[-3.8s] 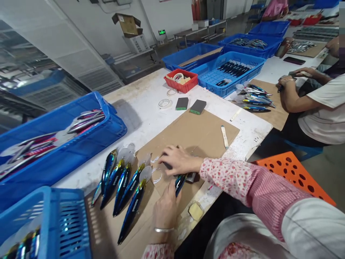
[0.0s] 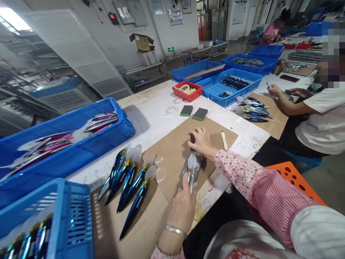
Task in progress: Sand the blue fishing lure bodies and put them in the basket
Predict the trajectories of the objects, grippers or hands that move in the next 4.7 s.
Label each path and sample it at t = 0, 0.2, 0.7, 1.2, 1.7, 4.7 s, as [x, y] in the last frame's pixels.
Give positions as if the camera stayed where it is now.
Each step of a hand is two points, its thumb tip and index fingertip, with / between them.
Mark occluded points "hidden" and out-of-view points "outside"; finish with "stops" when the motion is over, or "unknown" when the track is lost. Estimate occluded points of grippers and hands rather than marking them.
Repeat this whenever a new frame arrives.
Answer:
dark sanding sponge: [194, 140] [197, 141] [198, 139] [192, 148] [186, 155] hidden
blue fishing lure body: hidden [188, 178] [189, 177] [184, 176] [184, 178] outside
right hand: [189, 140]/[189, 134] [190, 138]/[192, 131] [194, 143]/[194, 135] [188, 155]/[185, 147] [188, 161]/[182, 156] unknown

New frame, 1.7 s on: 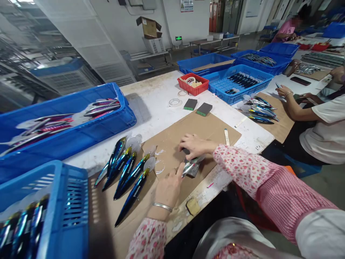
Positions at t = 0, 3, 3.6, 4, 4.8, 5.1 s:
dark sanding sponge: [187, 150] hidden [205, 143] [204, 141] [195, 150] [194, 153]
blue fishing lure body: [182, 174] outside outside outside hidden hidden
blue fishing lure body: [133, 195] [133, 195] [143, 178] [175, 184] [190, 183] [190, 182]
left hand: [181, 177]/[182, 164] outside [144, 191]/[139, 182] [177, 185]/[174, 176] [192, 183]/[187, 174] [192, 183]/[187, 174]

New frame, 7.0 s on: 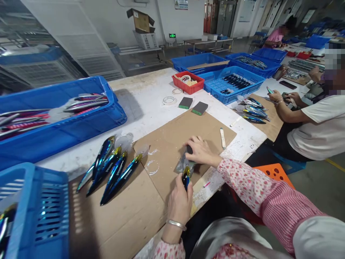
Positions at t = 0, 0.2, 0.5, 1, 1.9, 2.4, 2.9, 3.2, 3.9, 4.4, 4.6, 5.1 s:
dark sanding sponge: [190, 150] [189, 156] [189, 156] [190, 146] [189, 150] [196, 139] [196, 147] [190, 158] [195, 144] [180, 156] [177, 157] [174, 160]
blue fishing lure body: [186, 182] [186, 184] [186, 183] [184, 181] [183, 181] [182, 182] [179, 186] [179, 187] [172, 187] [174, 189] stops
left hand: [188, 183]/[183, 175] [188, 183]/[183, 175] [187, 183]/[183, 174] [187, 181]/[183, 174] [186, 181]/[183, 174] [185, 180]/[183, 174] [181, 190]/[176, 180] [182, 188]/[177, 180] [176, 189]/[171, 182] [172, 191]/[171, 183] stops
right hand: [187, 155]/[185, 148] [186, 156]/[184, 149] [186, 156]/[183, 148] [187, 155]/[184, 147] [186, 158]/[181, 149] [192, 143]/[190, 135] [190, 150]/[189, 142] [184, 160]/[184, 151] [190, 146]/[188, 137] [177, 162]/[172, 153] [176, 163]/[170, 154] [172, 166]/[167, 156]

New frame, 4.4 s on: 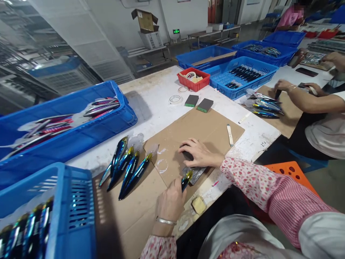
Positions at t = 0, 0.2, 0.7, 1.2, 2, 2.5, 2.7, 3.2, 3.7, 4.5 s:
dark sanding sponge: [188, 155] [185, 155] [182, 158] [190, 152] [175, 163] [189, 151] [183, 158] [193, 152] [179, 161] [196, 145]
blue fishing lure body: [183, 185] [183, 184] [184, 185] [184, 184] [182, 185] [183, 185] [182, 185] [183, 184] [181, 184] [190, 182]
left hand: [181, 188]/[180, 179] [181, 188]/[180, 180] [181, 188]/[180, 181] [180, 189]/[180, 181] [180, 188]/[179, 180] [180, 188]/[180, 182] [180, 188]/[180, 181] [180, 187]/[180, 180] [180, 187]/[179, 181] [190, 187]/[187, 170]
right hand: [185, 160]/[180, 151] [184, 161]/[179, 152] [181, 164]/[176, 154] [182, 161]/[178, 153] [179, 164]/[174, 156] [181, 162]/[177, 153] [184, 162]/[179, 153] [185, 161]/[180, 152] [179, 163]/[176, 154] [191, 149]/[189, 139]

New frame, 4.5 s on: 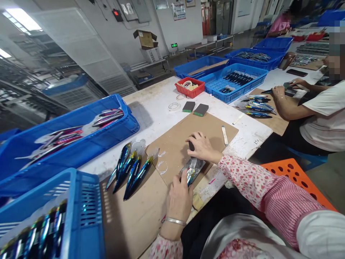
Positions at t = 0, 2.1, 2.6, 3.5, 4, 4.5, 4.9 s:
dark sanding sponge: [192, 146] [195, 156] [191, 150] [201, 146] [188, 152] [186, 153] [189, 154]
blue fishing lure body: [188, 181] hidden hidden [186, 178] [184, 177] [184, 179] [181, 187]
right hand: [188, 150]/[185, 142] [191, 158]/[189, 149] [187, 153]/[186, 146] [195, 153]/[192, 145] [189, 158]/[184, 151] [184, 159]/[180, 152] [187, 159]/[181, 151]

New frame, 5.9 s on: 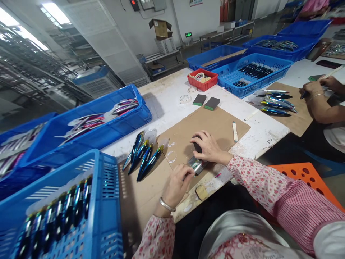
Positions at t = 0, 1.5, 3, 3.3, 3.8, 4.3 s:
dark sanding sponge: [198, 146] [202, 143] [198, 141] [202, 130] [195, 147] [201, 138]
blue fishing lure body: [189, 172] [193, 170] [199, 170] [198, 169] [194, 173] [192, 169]
left hand: [190, 172]/[193, 175] [195, 174]/[191, 171] [200, 175]/[194, 162] [199, 175]/[193, 162] [198, 172]/[194, 163] [197, 170]/[193, 163]
right hand: [195, 152]/[191, 143] [198, 149]/[195, 140] [195, 144]/[193, 136] [197, 134]/[197, 127] [191, 145]/[191, 136] [197, 143]/[195, 134]

